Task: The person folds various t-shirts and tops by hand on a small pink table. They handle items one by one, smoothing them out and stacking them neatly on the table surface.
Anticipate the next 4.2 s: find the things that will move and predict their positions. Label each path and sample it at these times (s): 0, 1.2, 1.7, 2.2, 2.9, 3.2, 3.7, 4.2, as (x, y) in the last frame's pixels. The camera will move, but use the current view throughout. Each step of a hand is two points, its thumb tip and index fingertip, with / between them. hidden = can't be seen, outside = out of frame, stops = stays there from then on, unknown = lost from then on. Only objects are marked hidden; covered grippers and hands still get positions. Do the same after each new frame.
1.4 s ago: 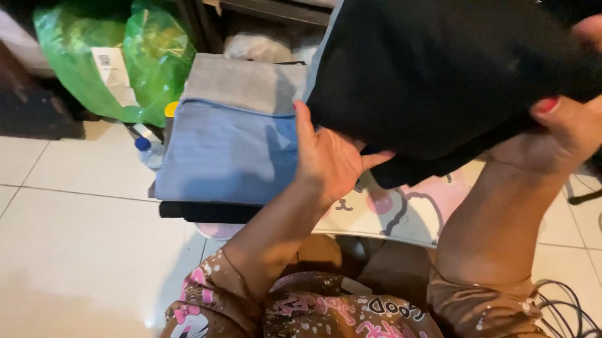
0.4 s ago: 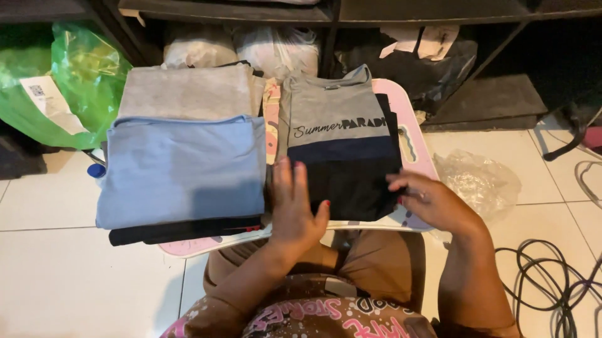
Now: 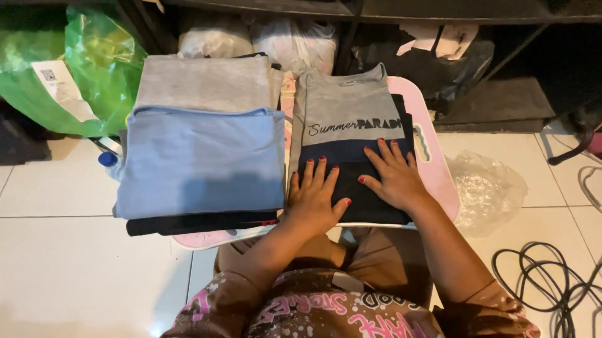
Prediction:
grey, navy and black Summer Paradise t-shirt: (350, 148) (355, 160) (355, 160) (355, 160) hidden hidden hidden hidden
light blue t-shirt: (202, 161) (227, 163) (400, 136) (386, 70) (352, 137) (355, 146) (355, 82) (355, 82)
light grey H.O.P.E t-shirt: (207, 83) (207, 83) (207, 83) (207, 83) (207, 83) (207, 83) (204, 85) (284, 107)
left hand: (347, 202)/(334, 170) (179, 152)/(122, 121) (311, 86)/(308, 65) (320, 95)/(324, 72) (340, 200)/(339, 194) (340, 211)/(345, 196) (308, 190)/(313, 173) (254, 108)/(160, 38)
right hand: (363, 180)/(368, 152) (284, 151)/(280, 137) (561, 92)/(553, 62) (485, 126)/(496, 108) (367, 194)/(365, 167) (302, 103)/(300, 95) (248, 57)/(266, 51) (395, 88)/(414, 52)

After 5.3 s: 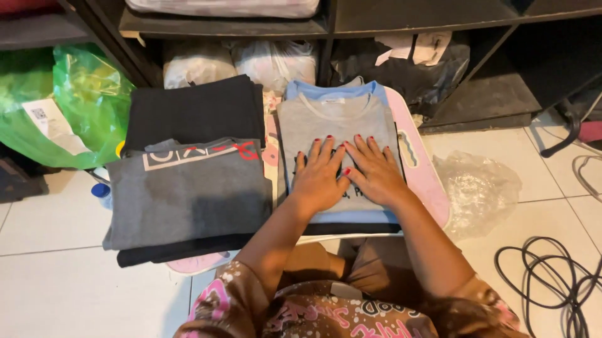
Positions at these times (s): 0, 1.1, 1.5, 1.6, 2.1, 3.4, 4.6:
dark grey tic-tac-toe t-shirt: (190, 194) (190, 194) (190, 194) (190, 194) (196, 192) (365, 60) (335, 155)
left hand: (345, 173)/(340, 148) (346, 178)/(338, 173) (344, 190)/(336, 190) (337, 199)/(332, 197) (227, 172)/(208, 136) (289, 86)/(300, 61) (308, 210)/(311, 186)
right hand: (347, 167)/(348, 142) (371, 171)/(350, 167) (368, 174)/(358, 177) (358, 166)/(347, 165) (247, 153)/(250, 151) (479, 82)/(486, 75) (295, 117)/(290, 104)

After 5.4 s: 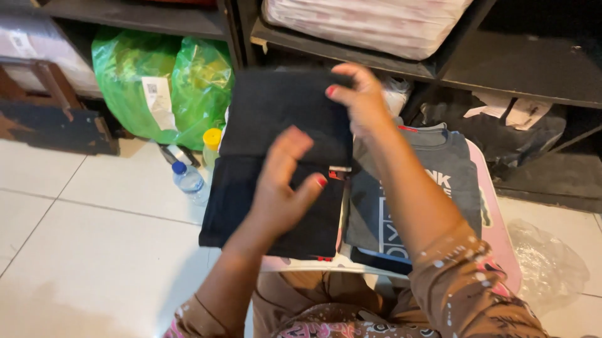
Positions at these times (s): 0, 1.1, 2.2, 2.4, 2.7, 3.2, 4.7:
plain black t-shirt: (287, 113) outside (411, 240) (411, 240) (411, 240) (411, 240) hidden
black t-shirt with white and yellow lettering: (254, 202) (254, 202) (254, 202) (264, 220) (265, 213) (309, 218) (407, 203)
left hand: (322, 180)/(318, 146) (424, 113)/(420, 87) (367, 308)/(376, 290) (332, 281)/(339, 275) (329, 275)/(334, 258) (256, 204)/(249, 145) (404, 223)/(403, 189)
right hand: (328, 96)/(340, 70) outside (372, 217)/(370, 202) (325, 193)/(326, 181) (313, 177)/(318, 174) (370, 237)/(379, 205) (405, 216)/(413, 188)

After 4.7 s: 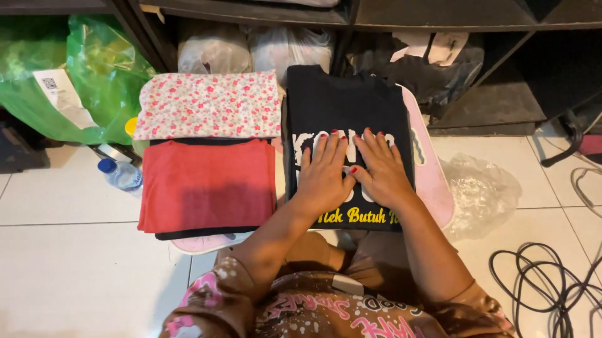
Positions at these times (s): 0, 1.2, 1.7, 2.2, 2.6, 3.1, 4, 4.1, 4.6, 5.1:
coral red t-shirt: (209, 185) (209, 185) (218, 189) (222, 189) (215, 186) (304, 149) (349, 159) stops
left hand: (350, 171)/(346, 138) (345, 247)/(339, 246) (249, 160)/(254, 121) (244, 152)/(249, 137) (245, 160)/(247, 147) (167, 150)/(167, 119) (306, 203)/(322, 179) (318, 185)/(327, 160) (331, 222)/(320, 181) (276, 190)/(273, 164)
right hand: (353, 165)/(358, 136) (318, 159)/(313, 140) (273, 158)/(271, 144) (276, 162)/(274, 145) (253, 159)/(259, 136) (423, 130)/(428, 105) (426, 206)/(406, 189) (415, 212)/(401, 182) (357, 162)/(358, 130) (289, 121)/(281, 114)

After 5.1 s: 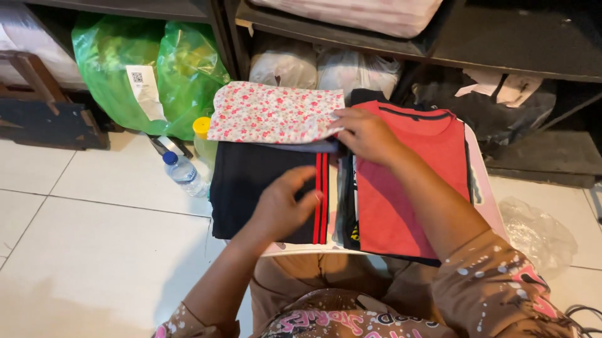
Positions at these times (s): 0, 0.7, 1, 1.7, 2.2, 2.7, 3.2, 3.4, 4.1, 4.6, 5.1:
white and pink floral top: (276, 114) (291, 148) (356, 136) (528, 45) (404, 175) (349, 106) stops
slate blue top: (306, 147) (306, 147) (306, 147) (306, 147) (306, 147) (306, 147) (274, 119) (268, 111) (401, 178) (449, 119) (403, 174)
left hand: (322, 202)/(322, 176) (305, 133)/(305, 107) (289, 112)/(304, 89) (404, 48)/(384, 46) (395, 194)/(393, 157) (374, 232)/(355, 189) (342, 224)/(335, 184) (318, 184)/(305, 146) (306, 97)/(310, 81) (377, 142)/(385, 140) (400, 186)/(390, 153)
right hand: (340, 137)/(333, 130) (344, 141)/(345, 131) (426, 150)/(426, 139) outside (440, 200)/(446, 171) (419, 191)/(426, 163) (325, 107)/(336, 106) (310, 84)/(314, 80) (507, 101)/(516, 69) (553, 177)/(569, 163) (404, 189)/(408, 162)

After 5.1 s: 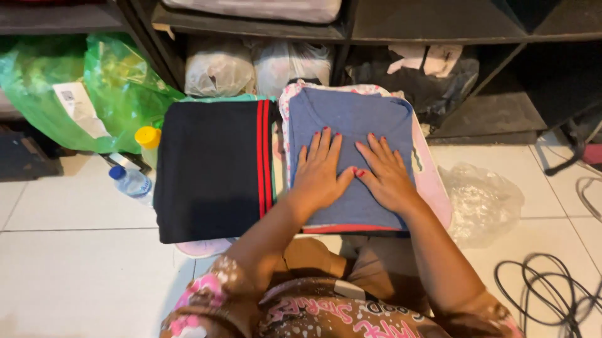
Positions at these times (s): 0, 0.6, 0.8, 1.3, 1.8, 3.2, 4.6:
left hand: (351, 170)/(338, 139) (315, 251)/(315, 216) (291, 231)/(281, 194) (357, 136)/(349, 113) (341, 167)/(333, 139) (305, 209)/(310, 201) (301, 137)/(291, 116)
right hand: (358, 172)/(359, 145) (316, 145)/(312, 125) (288, 151)/(289, 130) (374, 132)/(372, 112) (363, 172)/(362, 145) (415, 212)/(412, 204) (397, 132)/(404, 123)

